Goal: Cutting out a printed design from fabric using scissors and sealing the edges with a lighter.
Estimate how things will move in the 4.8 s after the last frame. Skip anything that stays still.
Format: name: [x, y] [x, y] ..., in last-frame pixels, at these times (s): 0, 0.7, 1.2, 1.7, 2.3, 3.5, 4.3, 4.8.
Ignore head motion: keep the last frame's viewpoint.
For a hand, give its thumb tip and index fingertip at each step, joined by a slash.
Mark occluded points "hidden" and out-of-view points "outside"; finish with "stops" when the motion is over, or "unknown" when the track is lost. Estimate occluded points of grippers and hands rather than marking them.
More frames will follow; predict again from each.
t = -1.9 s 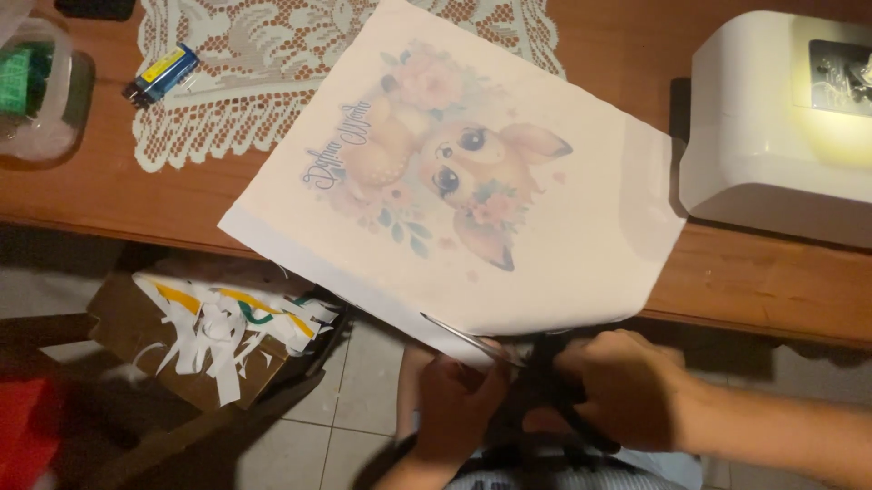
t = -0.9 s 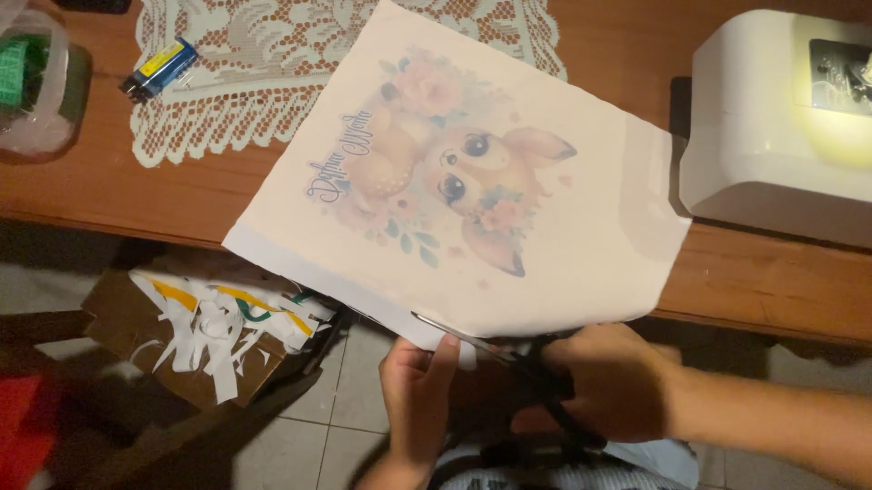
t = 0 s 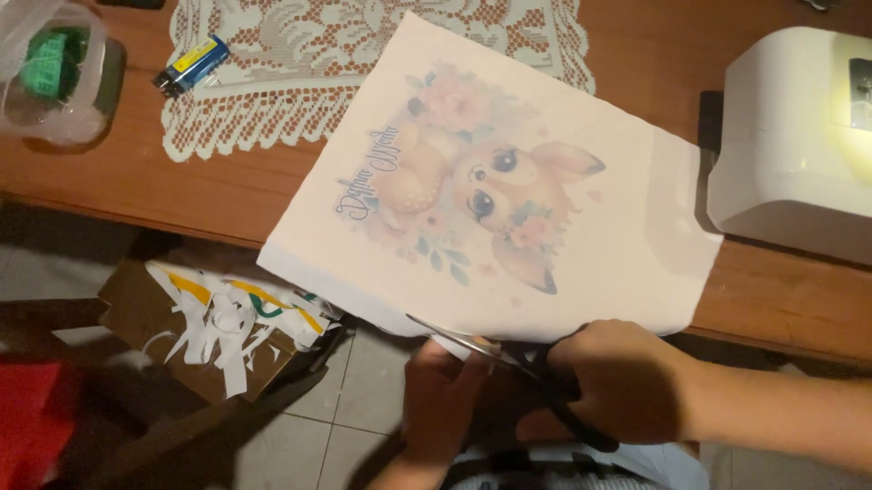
white fabric with fawn print: [490, 192] [499, 199] [496, 198] [496, 207] [519, 203] [533, 203] [527, 208] [520, 213]
black and red scissors: [493, 350] [477, 351] [462, 344] [451, 341] [439, 329] [406, 311] [377, 304] [359, 309]
left hand: [487, 350]/[494, 349] [506, 357]/[487, 352] [511, 361]/[503, 374] [524, 363]/[520, 373] [507, 352]/[523, 365] [483, 449]/[487, 448] unknown
right hand: [525, 436]/[582, 398] [500, 435]/[559, 395] [485, 429]/[546, 387] [483, 419]/[539, 396] [467, 401]/[518, 388] [462, 357]/[489, 343] [401, 365]/[474, 338] [388, 369]/[460, 342]

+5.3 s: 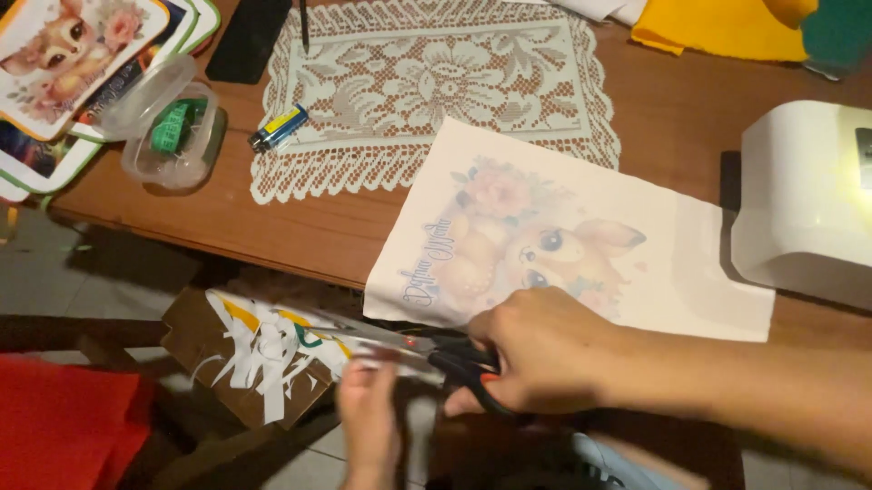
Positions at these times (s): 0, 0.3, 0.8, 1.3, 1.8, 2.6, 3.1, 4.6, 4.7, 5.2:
white fabric with fawn print: [552, 263] [552, 263] [552, 263] [552, 263] [575, 228] [572, 230] [569, 235] stops
black and red scissors: [411, 342] [497, 235] [497, 174] [527, 156] [525, 174] stops
blue and yellow lighter: [279, 128] [279, 128] [279, 128] [281, 138] [431, 239] [653, 359] [700, 400] [380, 340] [380, 341] [384, 351]
white fabric edge strip: [352, 347] [171, 321] hidden hidden hidden hidden hidden hidden hidden hidden
left hand: [391, 363]/[391, 359] [185, 319]/[183, 319] [293, 165]/[275, 134] [273, 151]/[266, 132] [407, 257]/[411, 228] [474, 311]/[469, 255] [416, 256]/[416, 211] [385, 170]/[387, 155] stops
right hand: [453, 405]/[504, 363] [527, 283]/[574, 255] [557, 205]/[559, 159] [583, 191]/[579, 159] [535, 284]/[536, 237] [636, 366]/[632, 339] [664, 398]/[655, 362] [373, 312]/[371, 350] [374, 312]/[370, 350] [373, 321]/[373, 359]

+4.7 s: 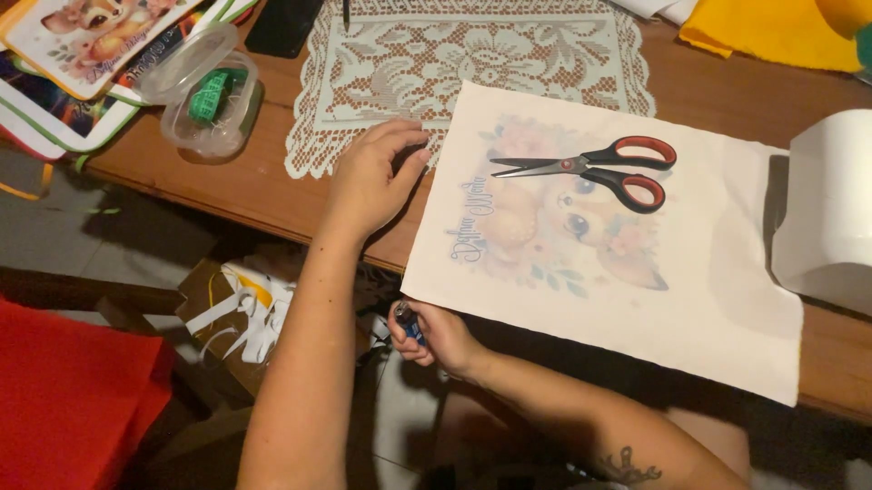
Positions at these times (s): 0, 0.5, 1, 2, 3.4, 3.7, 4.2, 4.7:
blue and yellow lighter: [410, 324] [413, 334] [420, 338] [414, 322] [442, 332] [449, 333] [460, 338] [472, 342]
right hand: [402, 296]/[396, 333] [401, 305]/[399, 342] [410, 307]/[405, 346] [417, 289]/[397, 328] [444, 297]/[423, 338] [450, 298]/[429, 339] [460, 304]/[440, 344] [470, 308]/[452, 347]

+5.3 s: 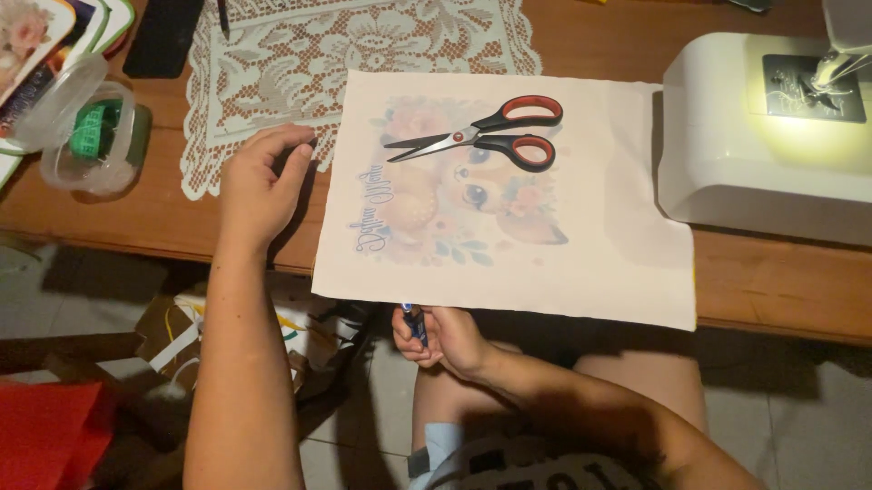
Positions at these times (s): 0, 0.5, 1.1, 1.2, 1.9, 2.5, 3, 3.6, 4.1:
blue and yellow lighter: [416, 324] [424, 324] [437, 326] [440, 326] [453, 330] [468, 333] [482, 335] [497, 338] [509, 338]
right hand: [413, 295]/[401, 332] [423, 298]/[410, 333] [437, 301]/[423, 335] [440, 301]/[426, 335] [452, 304]/[439, 337] [468, 311]/[455, 341] [482, 322]/[476, 349] [497, 323]/[490, 352] [506, 322]/[500, 351]

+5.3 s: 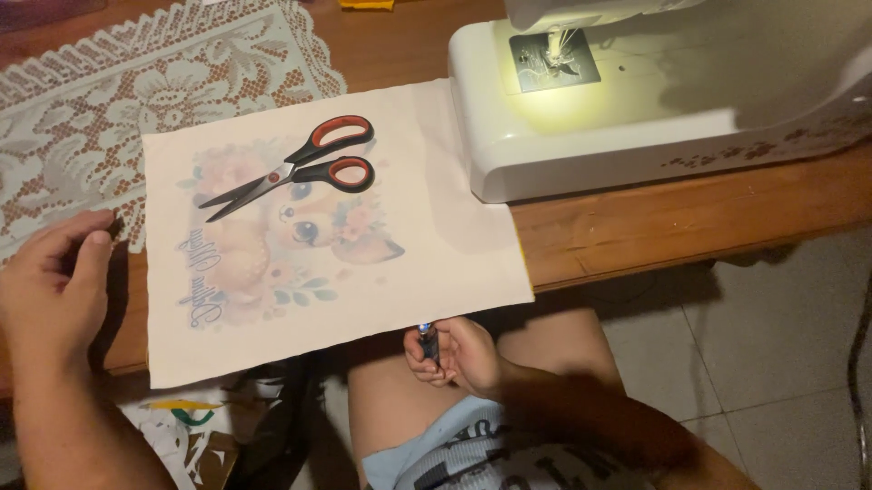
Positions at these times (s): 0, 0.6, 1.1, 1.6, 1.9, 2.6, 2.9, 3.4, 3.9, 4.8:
white fabric with fawn print: [323, 223] [323, 223] [323, 223] [323, 223] [323, 223] [323, 223] [323, 223] [323, 223] [323, 223] [247, 225]
black and red scissors: [277, 176] [277, 176] [277, 176] [277, 176] [277, 176] [277, 176] [277, 176] [277, 176] [277, 176] [197, 241]
blue and yellow lighter: [429, 343] [440, 339] [442, 337] [465, 334] [470, 332] [494, 325] [505, 323] [521, 320] [506, 324] [496, 342]
left hand: [96, 235]/[106, 218] [95, 234]/[101, 217] [95, 233]/[104, 216] [96, 235]/[103, 217] [96, 235]/[101, 218] [93, 235]/[100, 218] [93, 237]/[101, 218] [94, 234]/[101, 214] [95, 237]/[103, 216] [292, 202]/[248, 159]
right hand: [429, 329]/[424, 357] [437, 323]/[434, 352] [439, 323]/[435, 351] [462, 323]/[458, 346] [467, 316]/[465, 343] [495, 309]/[489, 339] [510, 307]/[500, 338] [525, 312]/[514, 334] [508, 312]/[499, 338] [506, 338]/[485, 359]

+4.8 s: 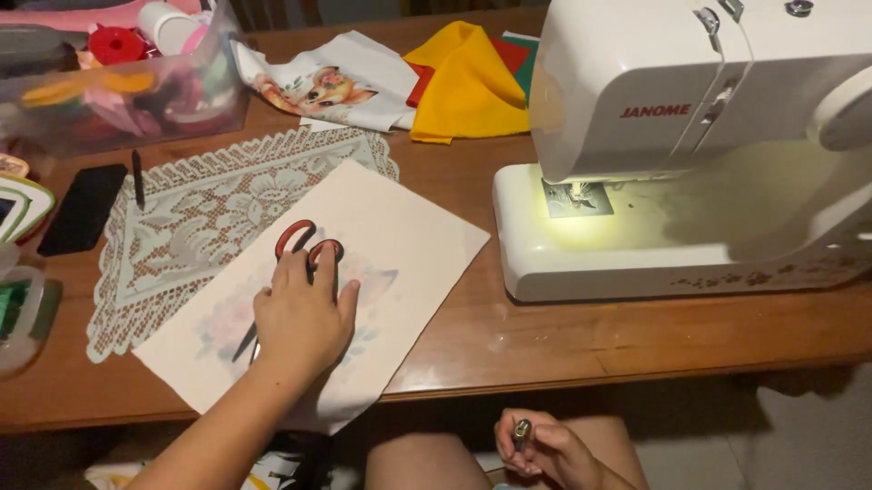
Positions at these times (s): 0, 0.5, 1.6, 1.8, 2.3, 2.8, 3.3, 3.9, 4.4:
white fabric with fawn print: [316, 301] [371, 283] [392, 276] stops
black and red scissors: [272, 310] [330, 291] [355, 290] stops
blue and yellow lighter: [522, 436] [526, 436] [536, 440] [518, 473] [400, 462] [301, 453] [297, 450] [302, 450] [314, 450]
left hand: [354, 285]/[326, 247] [413, 236]/[387, 206] [450, 333]/[460, 300] [340, 296]/[342, 261] [196, 249]/[194, 237] [191, 251]/[197, 249] [194, 252]/[202, 251] stops
right hand: [532, 432]/[511, 453] [538, 432]/[514, 455] [500, 411]/[509, 414] [484, 443]/[499, 454] [410, 443]/[417, 479] [294, 450]/[297, 469] [287, 428]/[289, 462] [294, 424]/[294, 463] [308, 427]/[305, 461]

